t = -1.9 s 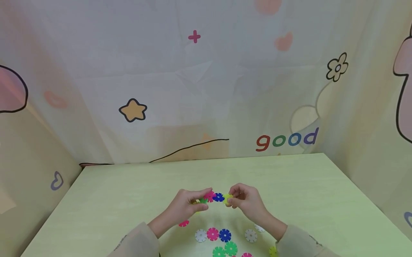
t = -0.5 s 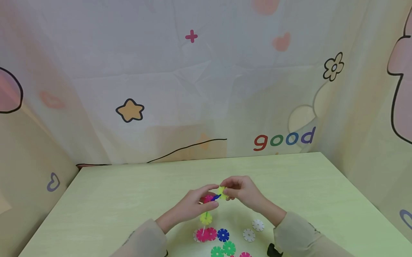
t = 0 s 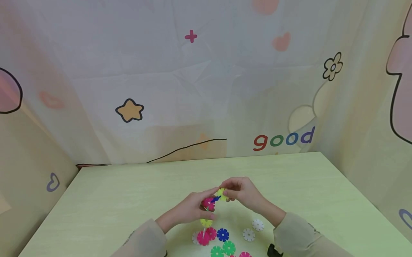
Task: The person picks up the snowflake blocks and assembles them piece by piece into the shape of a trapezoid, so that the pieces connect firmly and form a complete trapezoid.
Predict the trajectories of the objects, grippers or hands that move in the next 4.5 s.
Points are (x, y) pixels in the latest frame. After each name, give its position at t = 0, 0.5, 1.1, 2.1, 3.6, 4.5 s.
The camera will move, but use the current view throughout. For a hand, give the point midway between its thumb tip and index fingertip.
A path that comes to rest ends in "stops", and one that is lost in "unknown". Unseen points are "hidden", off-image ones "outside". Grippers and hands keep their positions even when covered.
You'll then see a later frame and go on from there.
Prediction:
multicolored snowflake block chain: (208, 206) (202, 202) (192, 198) (191, 199) (196, 200) (201, 202)
yellow snowflake block: (221, 194) (217, 188) (207, 186) (206, 188) (215, 194) (219, 197)
white snowflake block: (258, 225) (258, 225) (258, 225) (258, 225) (232, 198) (228, 194)
left hand: (220, 196) (214, 194) (204, 191) (203, 193) (209, 193) (212, 196)
right hand: (222, 185) (229, 186) (255, 217) (254, 218) (232, 190) (229, 186)

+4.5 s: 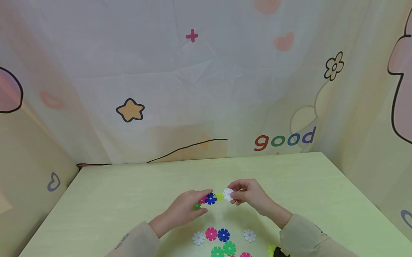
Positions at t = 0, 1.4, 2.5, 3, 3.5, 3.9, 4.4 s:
multicolored snowflake block chain: (202, 202) (213, 205) (201, 195) (194, 200) (188, 197) stops
yellow snowflake block: (220, 197) (220, 200) (207, 178) (199, 179) (196, 179) stops
white snowflake block: (229, 194) (228, 198) (213, 171) (204, 172) (202, 172) stops
left hand: (213, 196) (221, 198) (214, 174) (206, 175) (202, 175) stops
right hand: (229, 186) (228, 189) (230, 181) (233, 192) (240, 208) (244, 219) (245, 227)

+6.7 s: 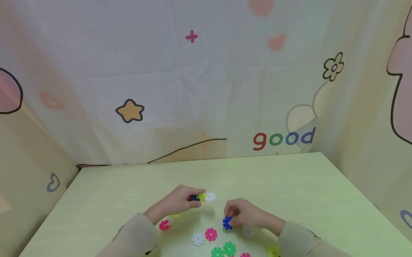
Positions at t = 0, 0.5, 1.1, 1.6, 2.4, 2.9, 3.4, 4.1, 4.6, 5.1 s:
multicolored snowflake block chain: (189, 200) (191, 200) (192, 202) (193, 202) (196, 197) (190, 205) (183, 195) (178, 194) (180, 194) (188, 196)
yellow snowflake block: (202, 197) (205, 199) (207, 200) (208, 200) (206, 193) (204, 187) (189, 177) (184, 177) (188, 180) (191, 182)
white snowflake block: (210, 197) (213, 199) (215, 200) (215, 199) (214, 191) (212, 183) (196, 173) (191, 172) stops
blue snowflake block: (228, 223) (227, 199) (225, 199) (225, 199) (221, 188) (218, 179) (200, 167) (193, 165) (191, 164) (189, 165)
left hand: (207, 193) (208, 195) (210, 197) (211, 197) (216, 189) (218, 181) (201, 169) (197, 168) (196, 167) (194, 162)
right hand: (227, 213) (228, 193) (226, 193) (226, 193) (223, 181) (221, 173) (235, 206) (247, 224) (248, 221) (249, 217)

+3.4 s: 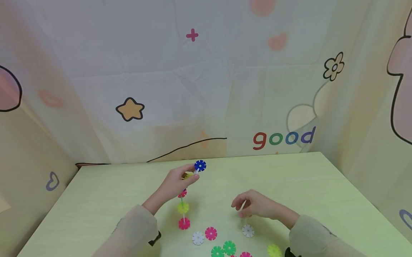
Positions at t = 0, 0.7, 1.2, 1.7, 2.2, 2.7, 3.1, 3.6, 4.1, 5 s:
multicolored snowflake block chain: (183, 193) (178, 193) (180, 193) (188, 195) (197, 202) (207, 208) (212, 212) (213, 214) (215, 216) (216, 217)
yellow snowflake block: (189, 176) (184, 176) (187, 179) (191, 181) (196, 186) (205, 193) (210, 196) (211, 197) stops
white snowflake block: (196, 172) (191, 171) (191, 170) (191, 171) (194, 176) (202, 183) (207, 186) (208, 187) stops
blue snowflake block: (200, 166) (193, 164) (191, 163) (189, 164) (193, 168) (200, 175) (204, 178) (206, 180) stops
white snowflake block: (248, 231) (248, 230) (249, 228) (249, 224) (239, 200) (223, 188) (216, 185) (215, 184) (214, 187) (215, 188)
left hand: (201, 168) (197, 167) (196, 166) (194, 161) (199, 165) (206, 172) (211, 175) (212, 176) (212, 178) (216, 183)
right hand: (235, 205) (246, 223) (248, 221) (249, 216) (239, 193) (225, 182) (219, 180) (218, 181) (217, 183) (217, 185)

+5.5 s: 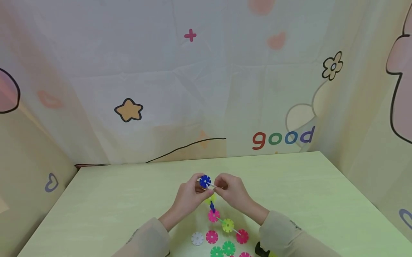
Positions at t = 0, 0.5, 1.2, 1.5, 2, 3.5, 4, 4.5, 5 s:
multicolored snowflake block chain: (214, 215) (204, 209) (199, 206) (200, 206) (200, 206) (210, 209) (214, 212) (216, 210) (218, 210)
yellow snowflake block: (210, 199) (199, 193) (194, 191) (194, 191) (195, 192) (206, 197) (208, 200) stops
white snowflake block: (208, 188) (195, 184) hidden hidden hidden (201, 192) hidden hidden hidden
blue snowflake block: (205, 181) (192, 178) (186, 176) (186, 177) (187, 177) (198, 185) (199, 187) stops
white snowflake block: (213, 186) (200, 181) (194, 179) (194, 179) (195, 180) (207, 189) stops
pink snowflake block: (212, 236) (212, 236) (212, 236) (212, 238) (216, 237) (217, 193) stops
left hand: (212, 180) (200, 176) (194, 175) (194, 175) (196, 175) (207, 186) (209, 187) stops
right hand: (216, 183) (217, 205) (211, 228) (211, 232) (215, 230) (217, 186) stops

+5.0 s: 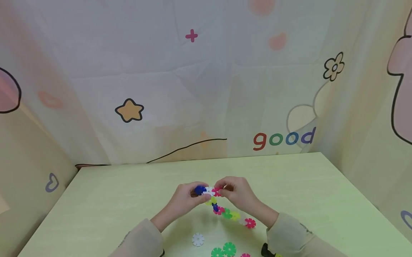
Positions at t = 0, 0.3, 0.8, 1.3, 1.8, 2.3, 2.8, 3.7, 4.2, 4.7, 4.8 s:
multicolored snowflake block chain: (219, 211) (218, 209) (204, 200) (204, 200) (203, 200) (203, 200) (202, 201) (209, 203) (213, 204) (216, 207) (217, 207)
yellow snowflake block: (212, 201) (211, 201) (197, 194) (194, 192) (194, 192) (194, 193) (194, 194) (203, 198) (205, 199) hidden hidden
blue snowflake block: (200, 191) (199, 191) (186, 185) (183, 185) (183, 185) (182, 185) (182, 186) (189, 190) (193, 193) (197, 198) (198, 199)
white snowflake block: (209, 191) (208, 191) (194, 184) (191, 183) (191, 184) (190, 184) (191, 185) (198, 190) (201, 194) (206, 198) (207, 199)
pink snowflake block: (218, 192) (215, 191) (202, 183) (199, 182) (199, 182) (198, 182) (199, 184) (207, 190) (210, 194) (214, 200) (215, 201)
white snowflake block: (198, 240) (198, 240) (198, 240) (198, 240) (198, 240) (200, 238) (206, 223) (218, 191) (220, 195) (223, 200) (224, 202)
left hand: (212, 187) (212, 187) (200, 180) (197, 180) (197, 179) (197, 180) (197, 181) (204, 186) (206, 190) (211, 194) (212, 195)
right hand: (217, 186) (216, 186) (207, 205) (199, 225) (198, 232) (200, 230) (208, 215) (219, 183) (220, 187) (222, 193) (223, 193)

